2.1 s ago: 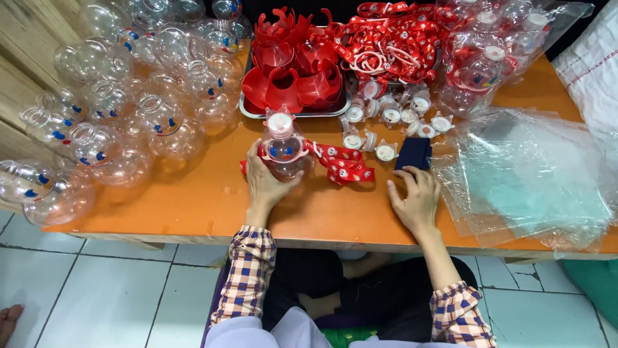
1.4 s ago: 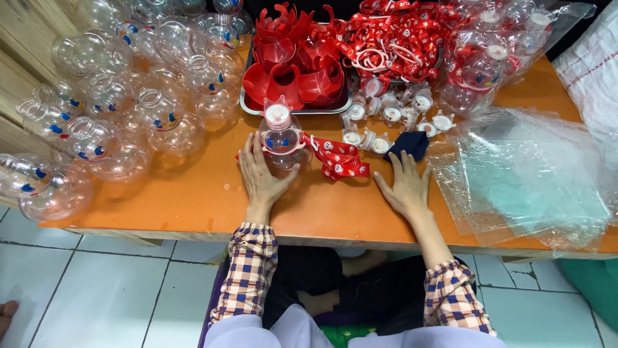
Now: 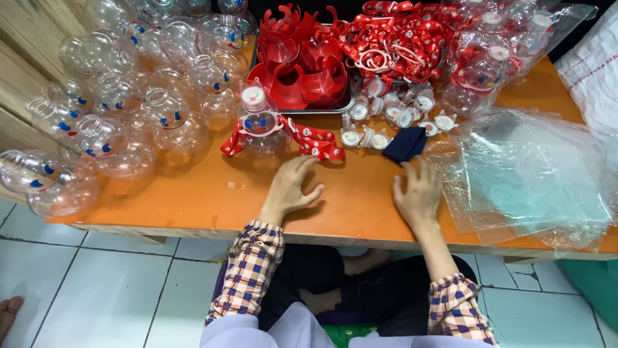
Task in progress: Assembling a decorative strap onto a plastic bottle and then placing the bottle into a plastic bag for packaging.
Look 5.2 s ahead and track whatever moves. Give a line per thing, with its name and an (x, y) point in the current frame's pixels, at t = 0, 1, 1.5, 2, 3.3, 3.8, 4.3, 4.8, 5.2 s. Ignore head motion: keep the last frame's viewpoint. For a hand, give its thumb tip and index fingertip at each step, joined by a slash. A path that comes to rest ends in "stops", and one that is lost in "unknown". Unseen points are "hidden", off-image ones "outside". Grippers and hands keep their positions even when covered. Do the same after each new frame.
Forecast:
clear plastic bag: hidden hidden hidden hidden (497, 179) (490, 175) (505, 171) (364, 196) (350, 195)
white bottle cap: (351, 138) (359, 135) (368, 137) (367, 140) (378, 136) stops
left hand: (321, 188)/(319, 159) (321, 181)/(312, 162) (321, 181)/(313, 164) (320, 180)/(312, 165) (327, 189)/(315, 163) (322, 185)/(314, 169) (323, 186)/(314, 171) (314, 177)/(310, 183) (310, 182)/(304, 173)
right hand: (397, 177)/(403, 165) (346, 156)/(350, 145) (359, 158)/(363, 153) (368, 152)/(364, 142) (436, 202)/(442, 193) (421, 193)/(432, 183) (448, 186)/(465, 171) (307, 236)/(306, 203) (349, 203)/(353, 186)

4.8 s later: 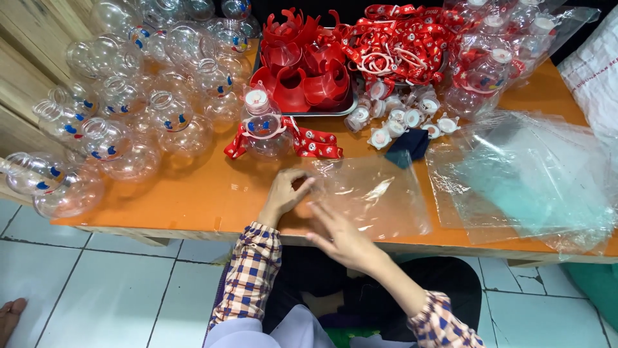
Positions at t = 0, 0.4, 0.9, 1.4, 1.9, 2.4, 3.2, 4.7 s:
clear plastic bag: (365, 197) (350, 197) (328, 198) (322, 202) (321, 202) (321, 201) (323, 202) (326, 202)
left hand: (315, 179)/(311, 185) (311, 184)/(305, 175) (309, 185)/(296, 163) (357, 198)/(346, 177) (346, 190)/(346, 178) (345, 191)/(345, 178) (345, 190)/(345, 178) (339, 197)/(333, 185)
right hand: (308, 238)/(306, 204) (350, 205)/(354, 188) (353, 206)/(360, 186) (357, 203)/(366, 185) (368, 196)/(374, 196) (385, 193)/(386, 193) (367, 219)/(386, 223) (363, 192)/(365, 178)

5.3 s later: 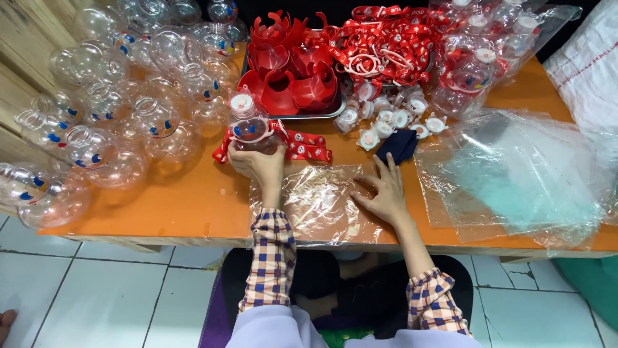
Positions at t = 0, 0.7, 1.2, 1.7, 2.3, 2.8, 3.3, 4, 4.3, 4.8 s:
clear snowman bottle with red strap: (251, 132) (265, 116) (330, 137) (324, 148) (316, 155) (328, 156) (343, 157) (332, 152) (331, 153) (324, 152)
left hand: (281, 145)/(232, 144) (289, 140)/(242, 120) (349, 164)/(307, 137) (344, 176)/(303, 152) (330, 192)/(299, 160) (325, 186)/(302, 146) (343, 186)/(318, 148) (345, 180)/(306, 141) (347, 179)/(308, 144) (339, 177)/(298, 147)
right hand: (350, 195)/(355, 180) (349, 195)/(354, 180) (349, 195)/(355, 179) (347, 188)/(370, 161) (401, 139)/(392, 124) (496, 126)/(471, 130) (467, 146)/(480, 159) (439, 181)/(434, 171) (494, 178)/(493, 172) (459, 167)/(463, 153)

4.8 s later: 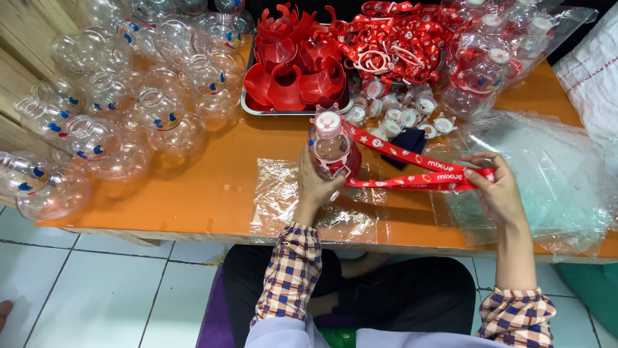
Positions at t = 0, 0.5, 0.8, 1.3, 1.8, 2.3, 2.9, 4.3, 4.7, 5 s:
clear snowman bottle with red strap: (332, 150) (340, 151) (338, 150) (339, 151) (340, 150) (340, 149) (342, 150) (344, 153) stops
left hand: (346, 176)/(305, 144) (344, 182)/(318, 144) (343, 181)/(317, 144) (346, 181)/(318, 143) (345, 179)/(319, 144) (345, 179)/(319, 144) (346, 180)/(321, 144) (347, 180)/(324, 144) stops
right hand: (470, 169)/(475, 155) (459, 193)/(434, 179) (442, 180)/(430, 180) (433, 162)/(437, 156) (391, 160)/(415, 162) (392, 157)/(401, 153) (389, 190)/(393, 174) (376, 150)/(380, 161) (383, 136)/(387, 151) (380, 142)/(388, 141)

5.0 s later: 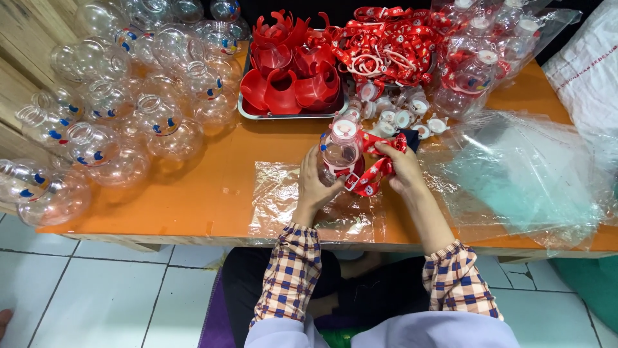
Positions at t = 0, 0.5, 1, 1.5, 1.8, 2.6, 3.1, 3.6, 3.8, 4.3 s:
left hand: (342, 183)/(321, 148) (364, 210)/(328, 144) (343, 191)/(319, 151) (343, 188)/(324, 150) (342, 187)/(321, 151) (346, 193)/(327, 151) (349, 195)/(329, 151) (350, 194)/(330, 151) (345, 194)/(332, 153) (345, 196)/(333, 155)
right hand: (373, 143)/(381, 142) (367, 150)/(372, 143) (380, 148)/(380, 140) (367, 172)/(380, 171) (360, 209)/(371, 166) (375, 169)/(371, 152) (373, 160)/(366, 138) (383, 168)/(386, 150) (387, 183)/(388, 173) (392, 177)/(383, 162)

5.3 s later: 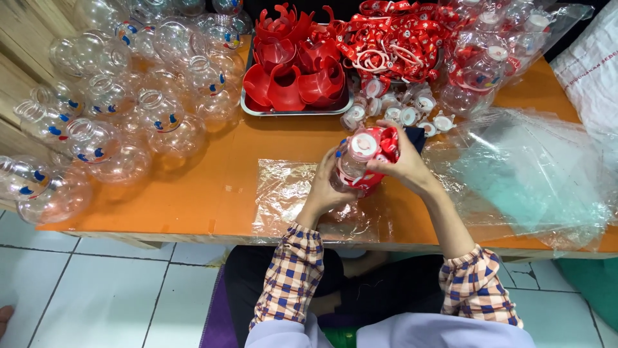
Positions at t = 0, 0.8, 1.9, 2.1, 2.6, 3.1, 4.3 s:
clear snowman bottle with red strap: (359, 164) (360, 164) (404, 164) (406, 162) (403, 165) (403, 165) (396, 171)
clear plastic bag: (321, 201) (321, 201) (320, 199) (306, 183) (301, 180) (302, 176) (305, 175)
left hand: (360, 198)/(345, 152) (362, 199)/(345, 149) (355, 213)/(329, 186) (341, 200)/(317, 174) (352, 189)/(348, 185) (345, 176)/(347, 172) (346, 169)/(348, 162)
right hand: (357, 170)/(374, 122) (343, 160)/(371, 135) (453, 159)/(428, 147) (454, 158)/(429, 146) (451, 157)/(427, 147) (451, 157)/(430, 147) (445, 159)/(423, 149)

